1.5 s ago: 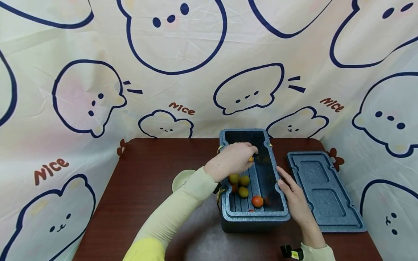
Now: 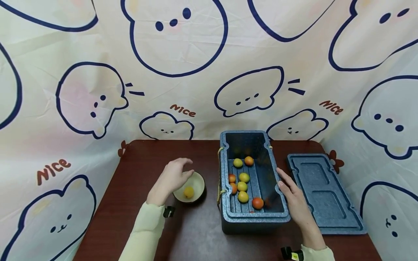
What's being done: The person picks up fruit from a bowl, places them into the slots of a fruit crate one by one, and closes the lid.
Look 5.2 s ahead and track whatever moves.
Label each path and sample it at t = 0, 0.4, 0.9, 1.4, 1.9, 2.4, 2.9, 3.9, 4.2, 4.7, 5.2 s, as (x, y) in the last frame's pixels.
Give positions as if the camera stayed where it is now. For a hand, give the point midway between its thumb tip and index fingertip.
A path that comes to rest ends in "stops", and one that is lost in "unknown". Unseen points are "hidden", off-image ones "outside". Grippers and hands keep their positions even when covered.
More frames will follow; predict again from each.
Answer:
small yellow citrus fruit: (189, 192) (189, 192) (191, 191) (191, 192) (190, 190) (187, 184) (186, 176) (192, 160) (194, 157) (202, 153) (208, 150)
left hand: (190, 168) (189, 182) (189, 190) (188, 193) (187, 190) (186, 185) (185, 177) (192, 161) (195, 158) (202, 153) (209, 150)

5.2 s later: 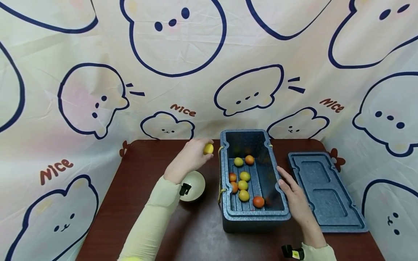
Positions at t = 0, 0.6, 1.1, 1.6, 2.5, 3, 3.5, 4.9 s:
small yellow citrus fruit: (208, 149) (218, 146) (224, 145) (230, 142) (240, 145) (246, 146) (252, 149) (257, 195)
left hand: (210, 149) (218, 147) (225, 145) (231, 143) (241, 146) (247, 148) (252, 151) (253, 155)

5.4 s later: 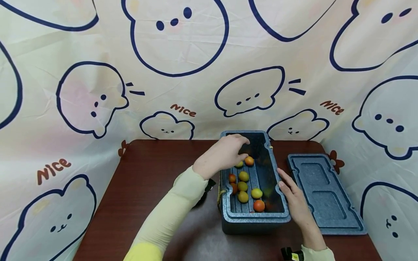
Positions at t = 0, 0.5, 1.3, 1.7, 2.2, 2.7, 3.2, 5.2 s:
left hand: (245, 151) (229, 149) (214, 153) (222, 158) (244, 159) (287, 164) (322, 181) unknown
right hand: (275, 175) (275, 175) (276, 176) (283, 176) (312, 179) (344, 186) (365, 200) (356, 217)

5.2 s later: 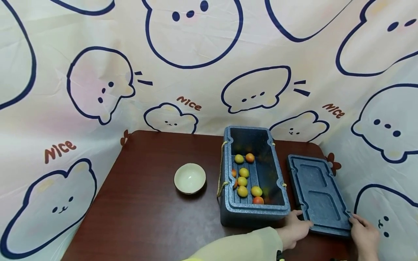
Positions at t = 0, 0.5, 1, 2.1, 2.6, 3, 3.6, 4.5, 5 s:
blue-gray foam crate lid: (319, 192) (321, 193) (330, 183) (334, 149) (299, 134) (275, 129) (256, 133) (261, 124) (271, 110)
right hand: (349, 217) (350, 219) (364, 207) (376, 179) (333, 158) (304, 153) (283, 153) (285, 143) (293, 134)

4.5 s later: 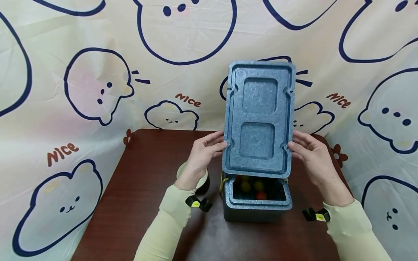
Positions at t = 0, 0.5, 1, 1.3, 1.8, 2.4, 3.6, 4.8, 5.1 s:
blue-gray foam crate lid: (259, 118) (268, 104) (262, 140) (262, 140) (256, 148) (257, 157) stops
left hand: (221, 137) (218, 127) (215, 121) (217, 125) (220, 132) (223, 143) (224, 146) (219, 127) (222, 120)
right hand: (285, 137) (292, 128) (292, 131) (291, 130) (282, 138) (279, 147) (277, 149) (277, 133) (273, 123)

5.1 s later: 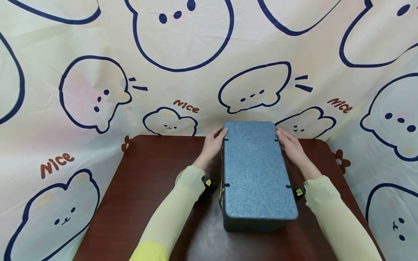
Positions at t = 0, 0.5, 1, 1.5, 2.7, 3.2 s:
left hand: (220, 127) (221, 128) (222, 128) (223, 129) (223, 190) unknown
right hand: (273, 130) (270, 131) (268, 131) (270, 130) (285, 181) unknown

